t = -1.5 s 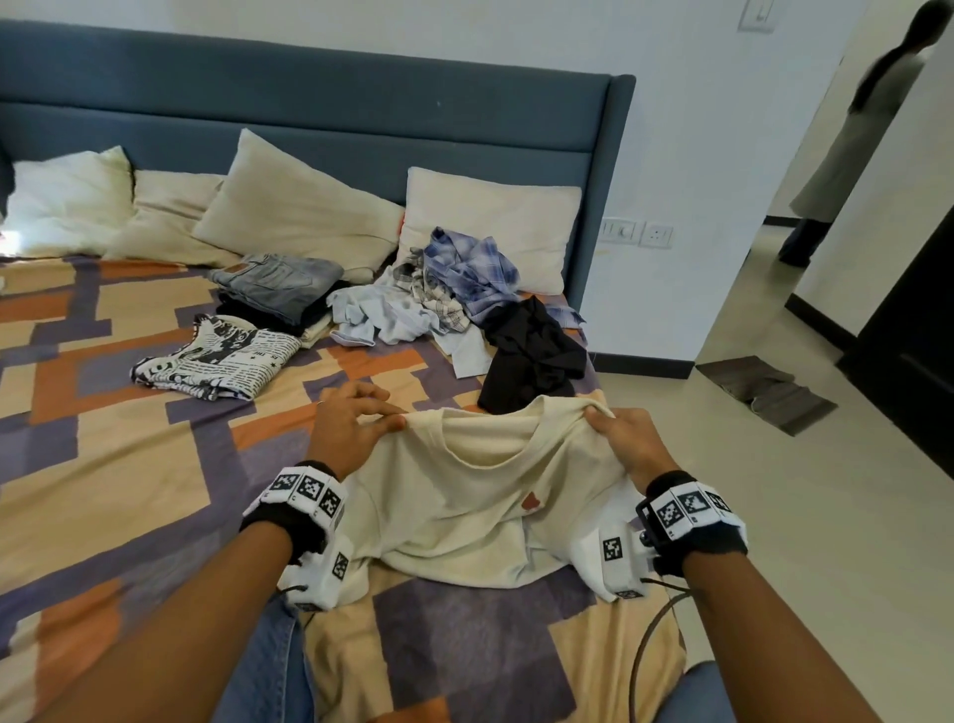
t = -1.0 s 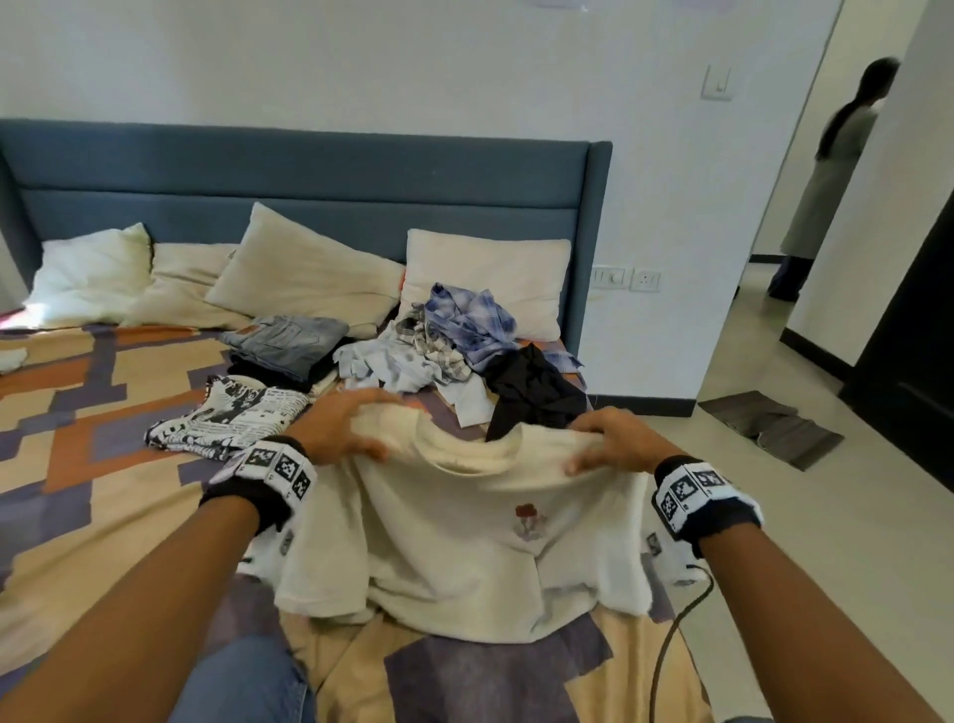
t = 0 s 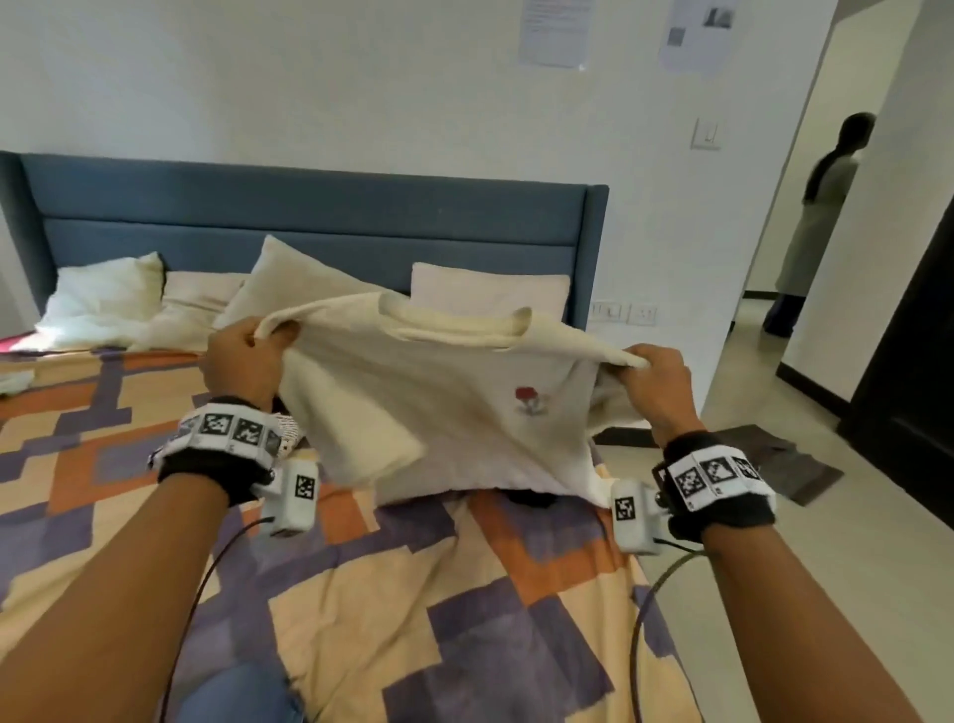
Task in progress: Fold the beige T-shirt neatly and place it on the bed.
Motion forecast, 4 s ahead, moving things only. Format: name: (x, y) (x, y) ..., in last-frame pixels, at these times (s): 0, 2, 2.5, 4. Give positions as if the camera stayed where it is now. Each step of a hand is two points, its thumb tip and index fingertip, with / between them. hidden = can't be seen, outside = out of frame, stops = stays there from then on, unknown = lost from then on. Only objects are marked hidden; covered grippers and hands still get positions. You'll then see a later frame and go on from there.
beige T-shirt with red flowers: (455, 400) (408, 475) (433, 573) (430, 543)
left hand: (293, 326)/(291, 330) (288, 388)/(296, 391) (348, 543)/(325, 546) (332, 434)/(313, 443)
right hand: (614, 366)/(608, 372) (550, 461)/(547, 473) (527, 558)/(541, 575) (565, 481)/(564, 479)

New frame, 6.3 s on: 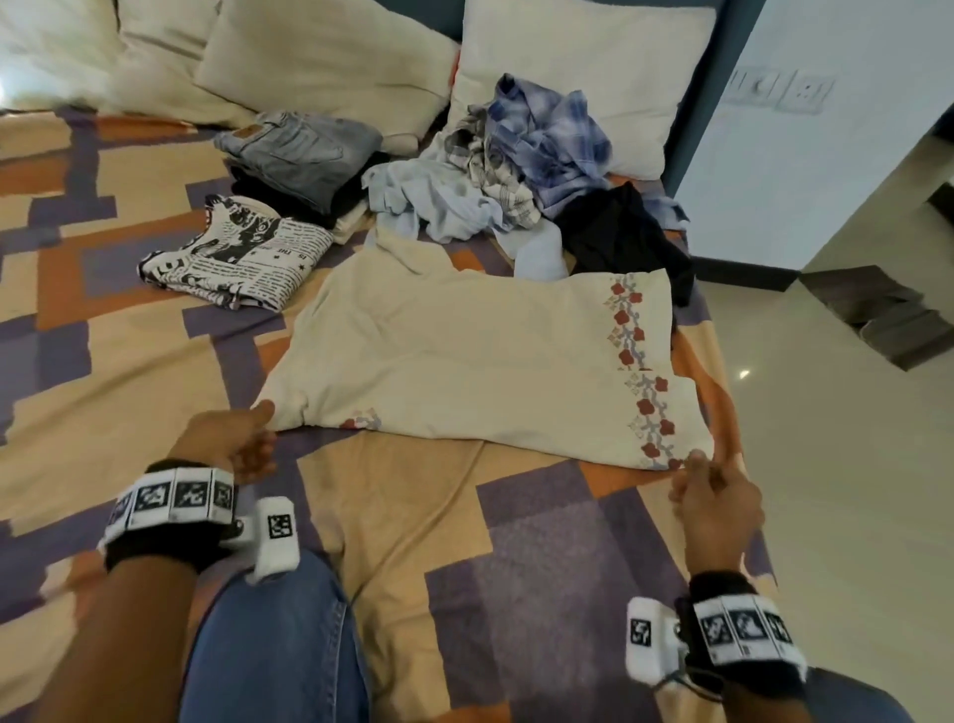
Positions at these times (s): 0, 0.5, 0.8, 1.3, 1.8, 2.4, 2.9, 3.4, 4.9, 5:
beige T-shirt with red flowers: (477, 358) (483, 361) (474, 369) (462, 419) (477, 428) (475, 424) (467, 421) (475, 420) (472, 428) (467, 433)
left hand: (269, 400)/(269, 422) (283, 414)/(276, 414) (207, 392)/(223, 401) (195, 470)/(208, 475) (187, 495)/(197, 492) (272, 385)/(264, 386) (327, 410)/(295, 399) (301, 381)/(302, 391) (332, 475)/(297, 471) (326, 486)/(276, 467)
right hand: (701, 453)/(683, 476) (664, 447)/(661, 449) (693, 467)/(679, 456) (711, 492)/(703, 502) (750, 576)/(781, 562) (662, 478)/(651, 452) (683, 448)/(681, 446) (644, 560)/(662, 533) (732, 572)/(745, 576) (739, 574)/(787, 577)

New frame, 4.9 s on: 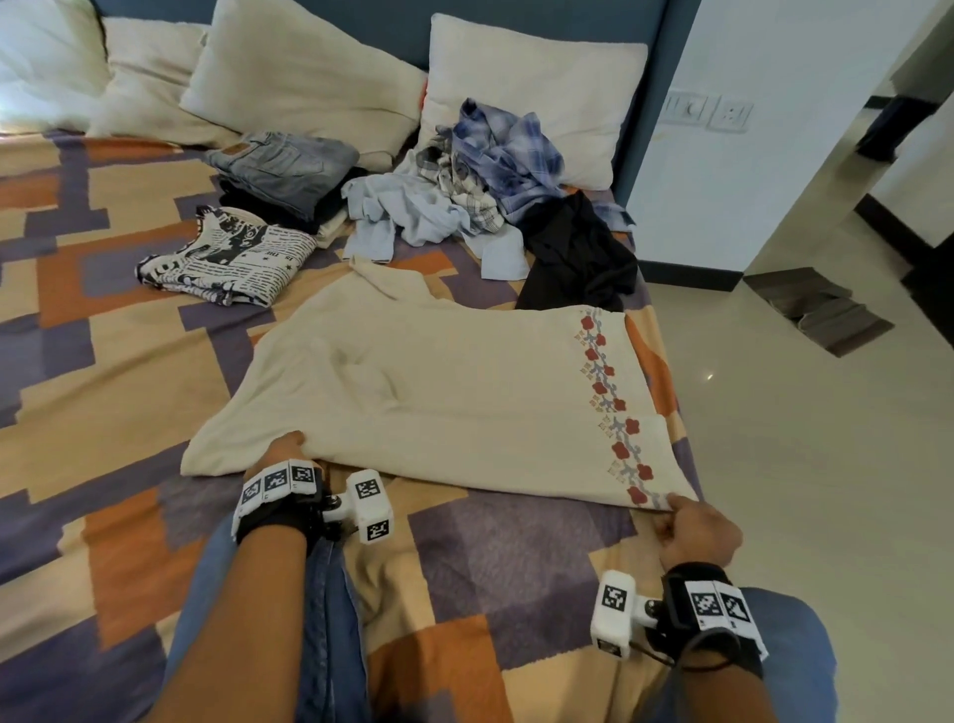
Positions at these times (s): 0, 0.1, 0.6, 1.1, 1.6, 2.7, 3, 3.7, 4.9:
beige T-shirt with red flowers: (447, 395) (443, 397) (455, 382) (455, 373) (461, 372) (458, 394) (467, 397) (455, 394) (463, 416)
left hand: (324, 441)/(291, 443) (319, 449)/(272, 437) (231, 438)/(246, 444) (213, 448)/(208, 442) (216, 434)/(215, 433) (224, 422)/(211, 448) (226, 447)/(217, 453) (206, 405)/(190, 406) (437, 316)/(450, 291)
right hand: (670, 503)/(682, 507) (675, 503)/(714, 504) (369, 375)/(377, 362) (291, 367)/(329, 352) (321, 333)/(320, 317) (364, 366)/(395, 368) (409, 382)/(413, 381) (336, 458)/(335, 443) (587, 326)/(592, 310)

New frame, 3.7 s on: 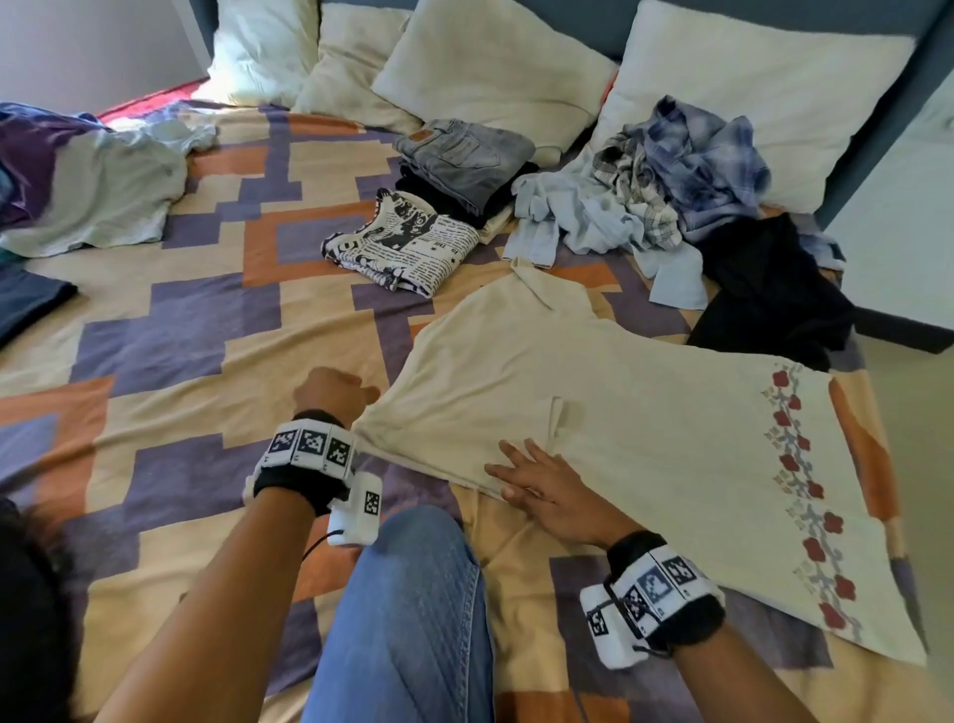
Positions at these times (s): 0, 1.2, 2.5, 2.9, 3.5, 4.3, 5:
beige T-shirt with red flowers: (626, 440) (606, 451) (595, 462) (578, 458) (574, 456) (611, 456) (604, 466)
left hand: (374, 395)/(358, 391) (595, 337)/(612, 311) (599, 455)/(601, 442) (658, 539)/(691, 492) (656, 539)/(698, 504) (452, 324)/(447, 299) (391, 346)/(415, 339)
right hand: (500, 487)/(486, 460) (776, 381)/(783, 362) (815, 542)/(797, 511) (866, 499)/(884, 512) (836, 460)/(827, 456) (525, 365)/(548, 369) (517, 484)/(489, 454)

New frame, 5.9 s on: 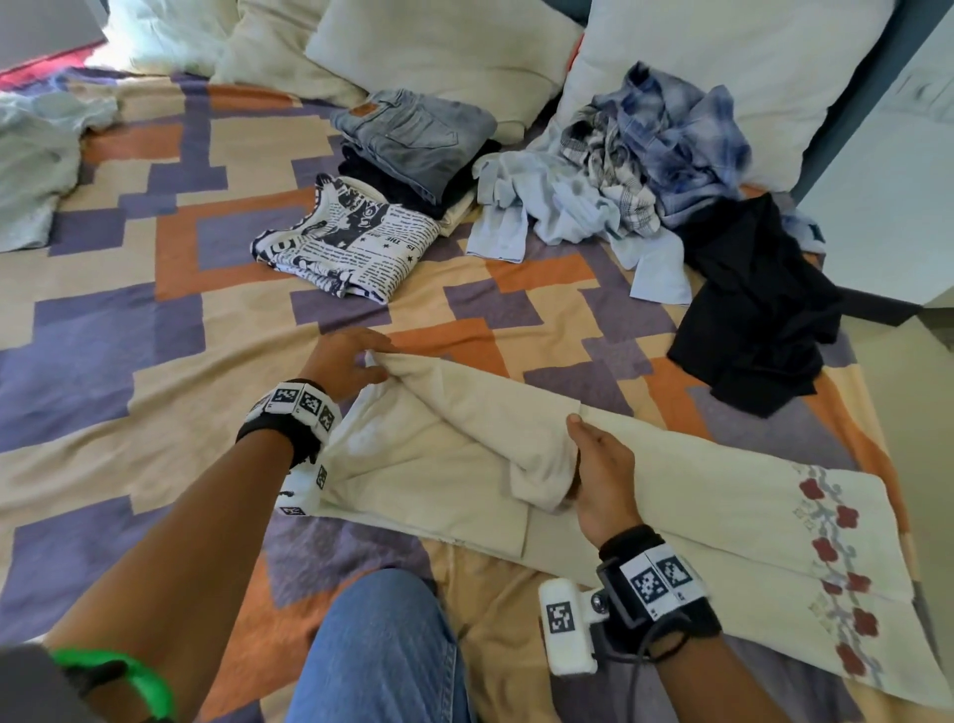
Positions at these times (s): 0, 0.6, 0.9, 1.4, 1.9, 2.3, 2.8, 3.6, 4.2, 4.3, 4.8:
beige T-shirt with red flowers: (611, 499) (615, 505) (619, 503) (609, 502) (611, 497) (614, 510) (581, 497) (544, 490) (525, 483) (526, 478) (552, 476)
left hand: (382, 374)/(388, 349) (480, 410)/(477, 392) (477, 417)/(482, 389) (509, 452)/(485, 390) (520, 482)/(478, 384) (556, 510)/(546, 425) (699, 582)/(714, 513) (621, 450)/(638, 469) (591, 504)/(562, 478) (589, 507)/(558, 474) (622, 526)/(610, 486)
right hand: (563, 422)/(562, 428) (513, 466)/(567, 418) (540, 469)/(587, 409) (573, 438)/(593, 418) (560, 416)/(584, 404) (588, 459)/(602, 445) (896, 567)/(898, 586) (732, 465)/(727, 438) (719, 517)/(721, 526) (680, 513)/(693, 521) (736, 492)/(740, 491)

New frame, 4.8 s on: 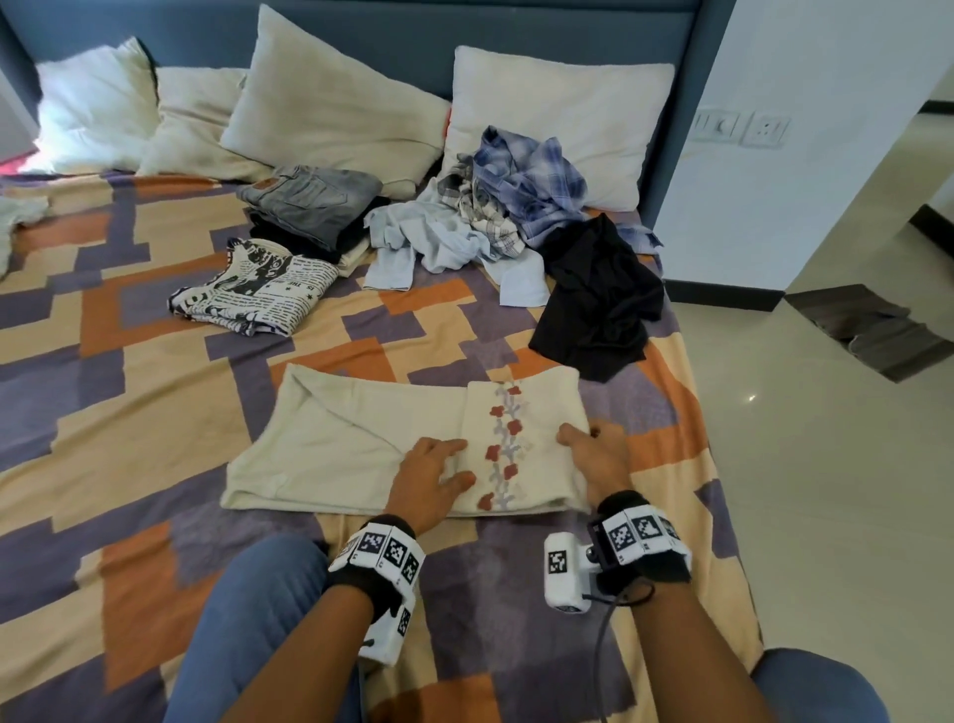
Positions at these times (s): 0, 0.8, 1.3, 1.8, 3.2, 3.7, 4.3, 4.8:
beige T-shirt with red flowers: (417, 444) (467, 450) (464, 448) (468, 453) (498, 467) stops
left hand: (473, 473)/(466, 445) (404, 406)/(426, 436) (406, 441)/(396, 443) (488, 460)/(469, 417) (458, 481)/(436, 480) (434, 480)/(435, 496) (445, 445)/(433, 477) (422, 456)/(427, 473)
right hand: (561, 433)/(569, 434) (420, 431)/(428, 405) (540, 432)/(550, 423) (508, 441)/(524, 408) (541, 535)/(534, 502) (598, 511)/(584, 535) (576, 453)/(577, 479) (587, 456)/(580, 467)

